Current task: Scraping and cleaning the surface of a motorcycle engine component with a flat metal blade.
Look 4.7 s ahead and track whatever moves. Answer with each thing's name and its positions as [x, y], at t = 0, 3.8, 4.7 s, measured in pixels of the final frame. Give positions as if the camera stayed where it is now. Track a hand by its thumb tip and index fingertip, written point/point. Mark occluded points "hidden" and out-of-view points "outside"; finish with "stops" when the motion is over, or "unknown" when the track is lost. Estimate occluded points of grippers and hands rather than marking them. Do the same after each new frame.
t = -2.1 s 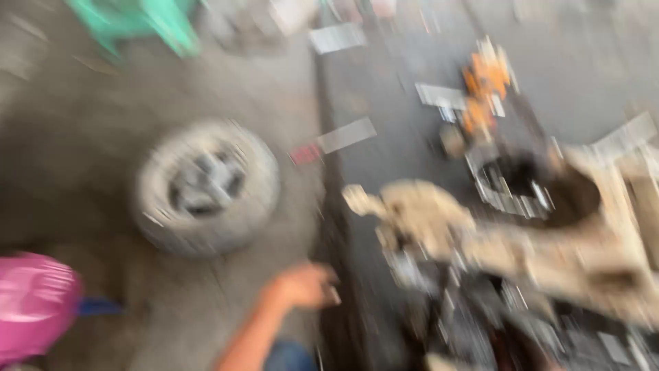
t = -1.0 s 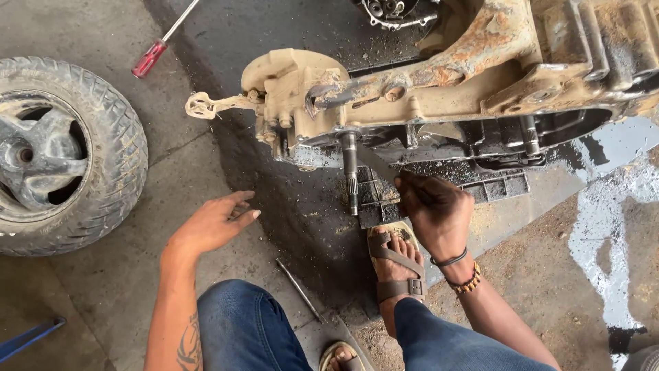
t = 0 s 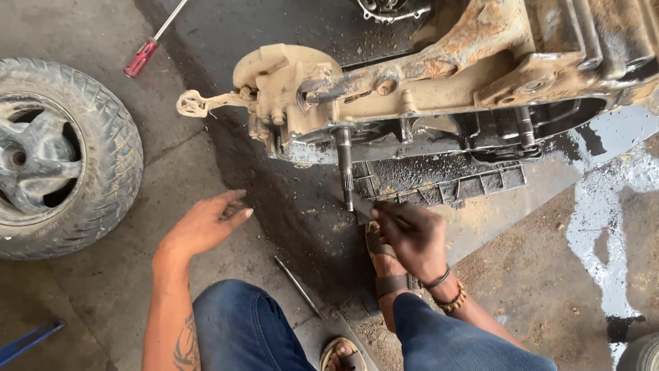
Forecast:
flat metal blade: [362, 207] hidden [451, 174]
left hand: [248, 214]/[243, 193] [263, 238]/[258, 216] [244, 222]/[241, 202]
right hand: [388, 208]/[389, 200] [464, 187]/[462, 178] [466, 195]/[467, 188]

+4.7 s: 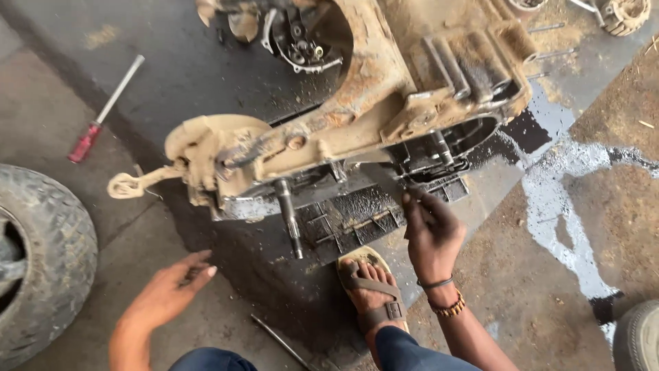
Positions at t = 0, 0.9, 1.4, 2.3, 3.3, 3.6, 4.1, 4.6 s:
flat metal blade: [389, 183] [389, 183] [384, 184] [379, 186] [372, 187] [374, 186] [383, 191] [378, 195]
left hand: [212, 275]/[208, 256] [198, 281]/[202, 257] [193, 286]/[203, 259] [197, 286]/[202, 261] [201, 288]/[201, 267] stops
right hand: [406, 199]/[407, 192] [410, 196]/[407, 192] [403, 193]/[404, 187] [398, 194]/[400, 188] [389, 192]/[393, 184] [392, 193]/[394, 187] [403, 202]/[404, 196] [396, 209]/[398, 202]

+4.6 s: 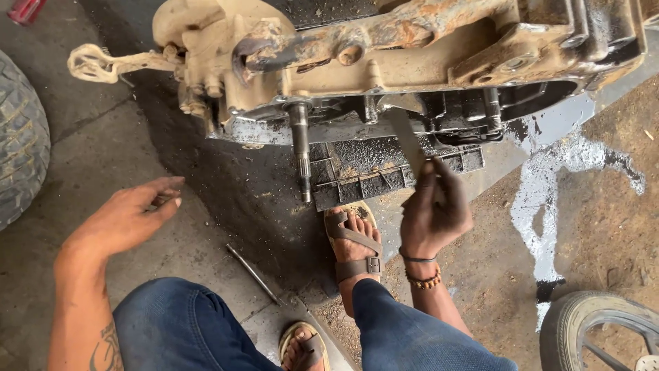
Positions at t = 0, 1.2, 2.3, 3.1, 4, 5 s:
flat metal blade: [410, 145] [380, 146] [402, 123] [397, 127] [392, 149] [367, 147]
left hand: [179, 203]/[177, 182] [181, 201]/[178, 178] [182, 195]/[178, 172] [180, 191]/[174, 168] [180, 206]/[166, 168] [180, 205]/[173, 178]
right hand: [427, 167]/[431, 159] [395, 165]/[399, 156] [429, 128]/[431, 115] [423, 134]/[433, 128] [409, 162]/[406, 152] [383, 179]/[385, 167]

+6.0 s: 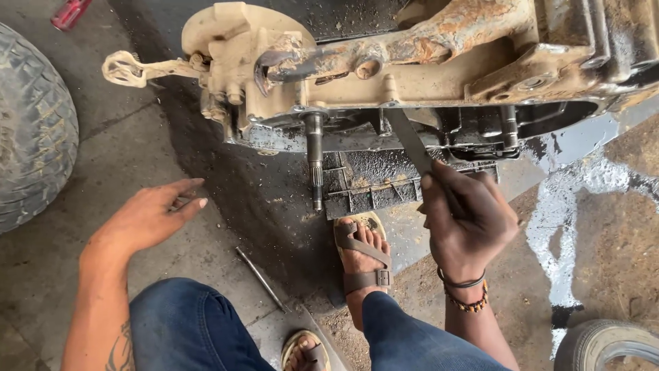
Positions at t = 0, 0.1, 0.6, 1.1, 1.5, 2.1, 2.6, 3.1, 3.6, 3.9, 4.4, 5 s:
flat metal blade: [414, 147] [424, 144] [408, 159] [400, 152] [399, 145] [402, 146] [401, 141] [405, 137] [381, 148] [368, 137] [367, 131] [376, 134]
left hand: [204, 203]/[200, 180] [205, 202]/[199, 180] [206, 204]/[196, 182] [204, 208]/[197, 185] [201, 209]/[195, 187] stops
right hand: [436, 174]/[446, 164] [437, 174]/[449, 162] [424, 195]/[420, 196] [398, 192]/[398, 188] [398, 181]/[398, 182] [394, 174]/[400, 174] [396, 167]/[400, 169] [401, 165]/[405, 170] [393, 173]/[401, 174] [382, 154]/[382, 159] [385, 157]/[382, 163] [401, 157]/[394, 160]

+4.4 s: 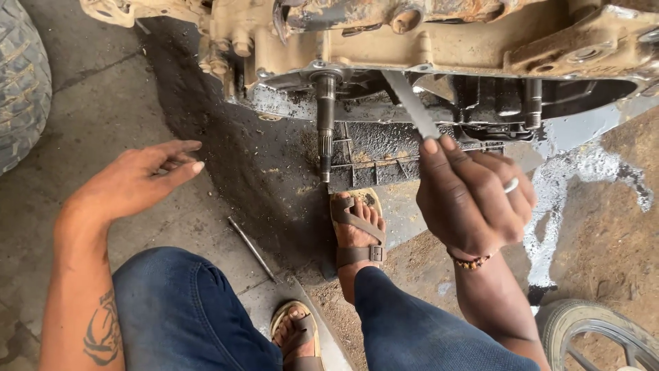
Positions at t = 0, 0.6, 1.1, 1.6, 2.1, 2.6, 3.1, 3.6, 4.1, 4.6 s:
flat metal blade: [415, 109] [422, 114] [421, 117] [386, 138] [379, 119] [373, 115] [367, 118] [379, 108] [375, 108] [372, 99]
left hand: [198, 169]/[195, 145] [201, 170]/[194, 147] [200, 169]/[194, 145] [201, 173]/[198, 149] [198, 177]/[197, 150] [201, 177]/[196, 151] [198, 178]/[192, 150] [196, 180]/[190, 151] [197, 179]/[190, 151] [192, 185]/[186, 155]
right hand: [431, 143]/[427, 149] [446, 145]/[439, 148] [434, 139]/[441, 152] [395, 170]/[404, 158] [393, 159]/[383, 139] [378, 148]/[369, 151] [375, 151]/[364, 145] [382, 142]/[371, 139] [383, 149]/[372, 150] [375, 137]/[367, 139]

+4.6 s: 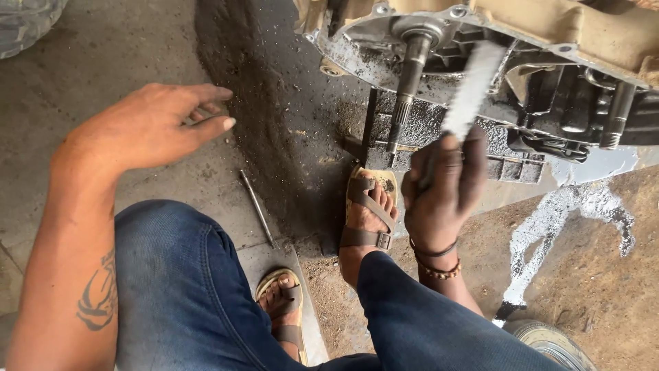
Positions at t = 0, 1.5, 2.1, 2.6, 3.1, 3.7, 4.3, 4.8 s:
flat metal blade: [468, 97] [447, 92] [485, 75] [470, 98] [462, 88] [448, 86] [461, 94] [446, 96]
right hand: [455, 139]/[444, 138] [446, 128]/[431, 139] [497, 106]/[481, 102] [462, 135]/[471, 114] [448, 116]/[487, 99] [435, 119]/[467, 105] stops

